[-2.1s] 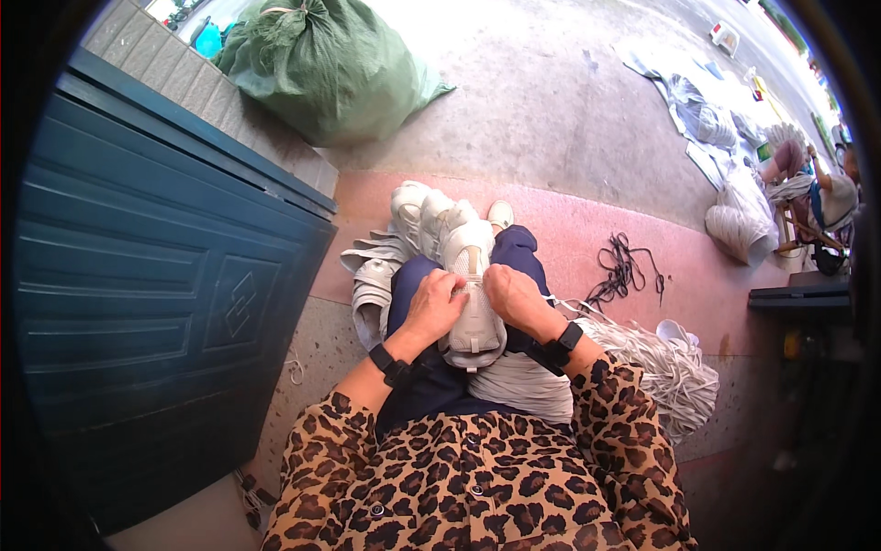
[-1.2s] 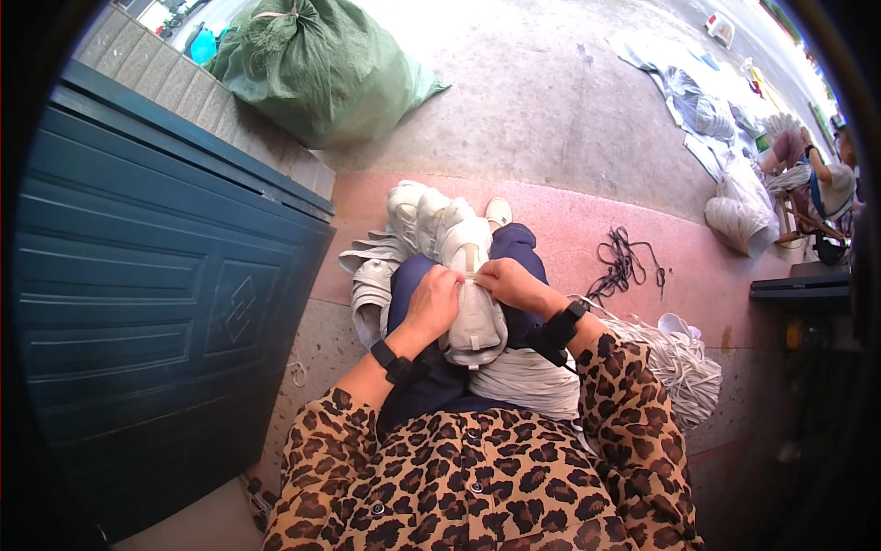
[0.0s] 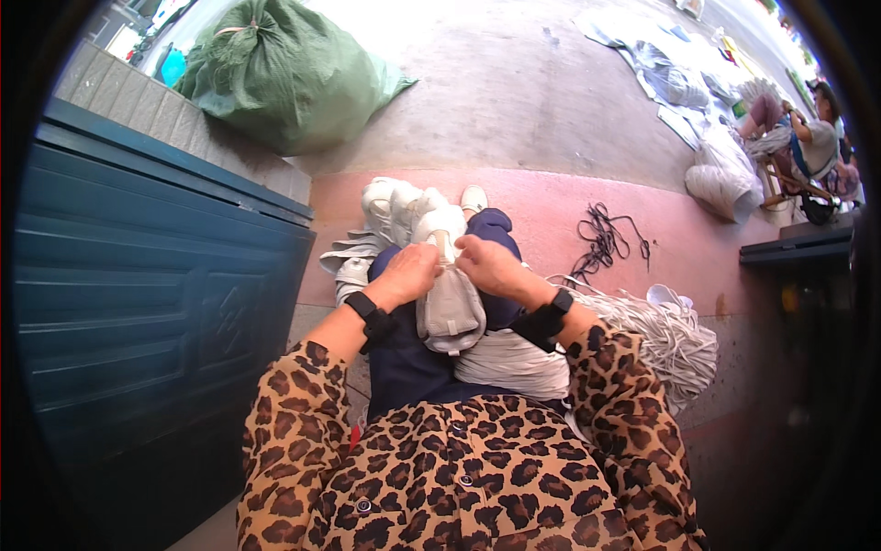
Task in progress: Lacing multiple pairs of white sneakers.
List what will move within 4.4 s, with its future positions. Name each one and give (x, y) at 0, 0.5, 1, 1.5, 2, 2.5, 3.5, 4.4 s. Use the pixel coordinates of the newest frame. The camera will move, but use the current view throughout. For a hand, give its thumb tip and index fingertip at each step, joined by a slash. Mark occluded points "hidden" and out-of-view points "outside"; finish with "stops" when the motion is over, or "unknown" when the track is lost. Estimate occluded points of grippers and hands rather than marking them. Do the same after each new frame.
flat white shoelace: (447, 263) (450, 265) (440, 264) (457, 267) (461, 248) (452, 260) (462, 256) (429, 270)
right hand: (464, 261)/(464, 243) (706, 285)/(703, 277) (842, 282)/(841, 263) (487, 280)/(484, 280) (475, 264)/(474, 262) (465, 270)/(469, 265) (471, 275)/(469, 271) (439, 269)/(445, 261)

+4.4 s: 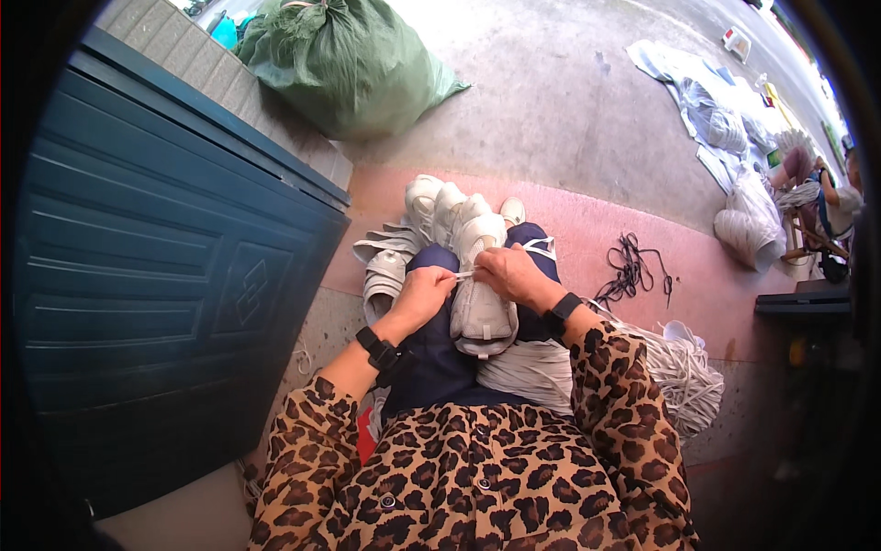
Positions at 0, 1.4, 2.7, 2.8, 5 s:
flat white shoelace: (467, 274) (476, 273) (490, 274) (490, 275) (531, 277)
left hand: (451, 280)/(452, 281) (470, 285)/(462, 275) (492, 289)/(491, 294) (492, 290)/(490, 294) (509, 262)/(509, 254)
right hand: (477, 274)/(483, 268) (481, 285)/(487, 289) (506, 284)/(491, 283) (504, 285)/(489, 283) (854, 263)/(844, 246)

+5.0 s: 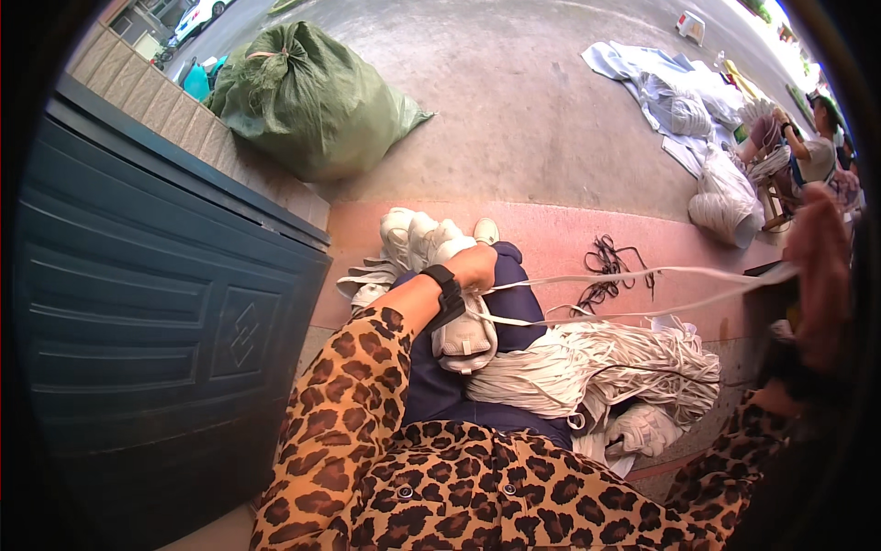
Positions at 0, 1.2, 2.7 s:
flat white shoelace: (493, 292) (464, 296) (487, 286)
left hand: (477, 282)/(477, 274) (442, 293)/(438, 289) (475, 288)/(469, 282)
right hand: (816, 206)/(803, 193) (483, 346)/(485, 344) (491, 295)/(494, 294)

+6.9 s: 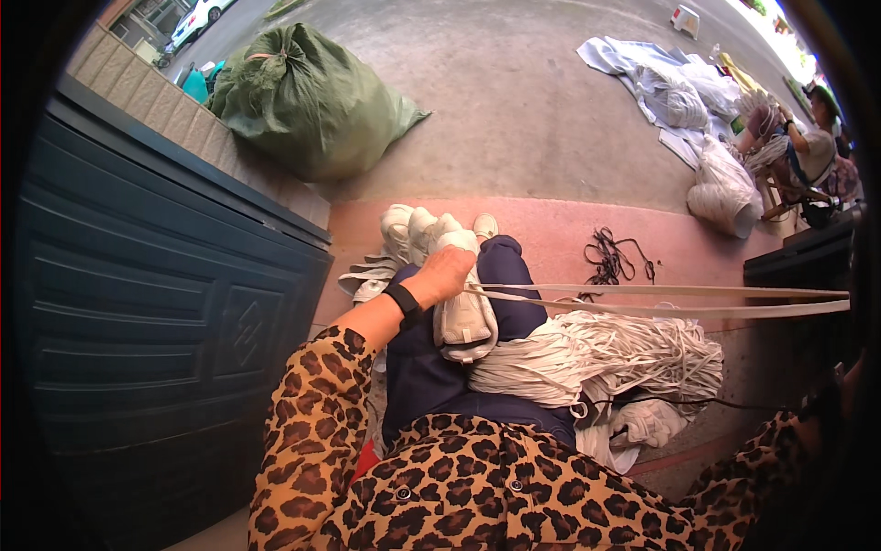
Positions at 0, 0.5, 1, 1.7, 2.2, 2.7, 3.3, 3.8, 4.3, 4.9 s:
flat white shoelace: (482, 289) (503, 287) (482, 277) (477, 284) stops
left hand: (470, 269)/(473, 263) (479, 274)/(480, 268) (454, 267)/(455, 268) (456, 280)/(453, 278) (454, 284)/(450, 286) (448, 275)/(445, 277) (452, 271)/(449, 269) (458, 275)/(451, 274) (453, 280)/(453, 282) (460, 277)/(458, 282)

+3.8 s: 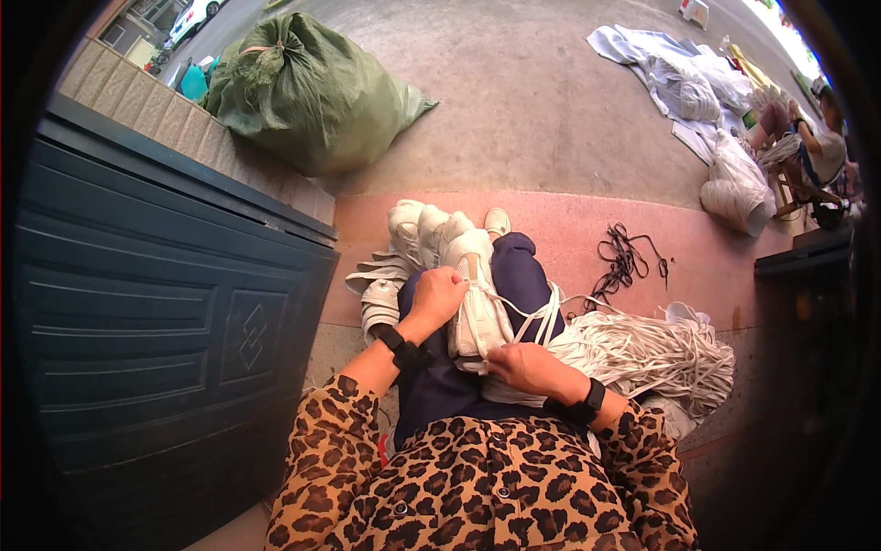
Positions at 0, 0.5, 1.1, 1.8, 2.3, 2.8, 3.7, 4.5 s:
flat white shoelace: (482, 289) (476, 292) (480, 291) (501, 296) (570, 339) (472, 310) (473, 292) (471, 292)
left hand: (465, 283)/(457, 282) (460, 289)/(459, 292) (467, 286)/(465, 291) (470, 280)/(468, 279) (515, 303)/(522, 291) (118, 290)/(123, 300) (446, 307)/(450, 309) (448, 294)/(442, 299)

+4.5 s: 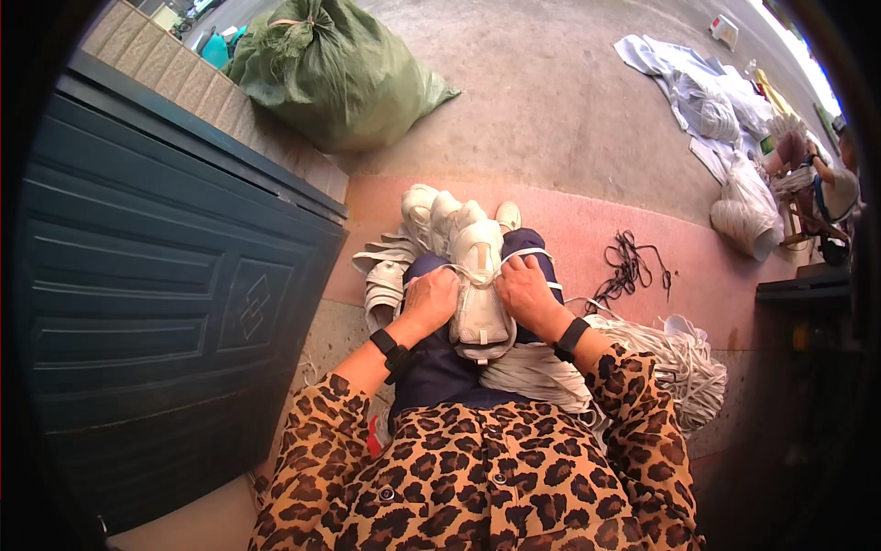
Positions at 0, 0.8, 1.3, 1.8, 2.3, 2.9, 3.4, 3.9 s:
flat white shoelace: (479, 281) (481, 284) (486, 281) (495, 281) (500, 293) (506, 292) (505, 308) (473, 288)
left hand: (456, 280)/(449, 284) (459, 295)/(461, 289) (473, 268)/(468, 267) (489, 259)/(486, 255) (472, 278)/(462, 272) (493, 280)/(495, 275) (500, 281)/(495, 277) (467, 292)/(459, 284)
right hand: (504, 290)/(508, 287) (508, 293)/(513, 291) (502, 298)/(500, 295) (520, 273)/(520, 265) unknown

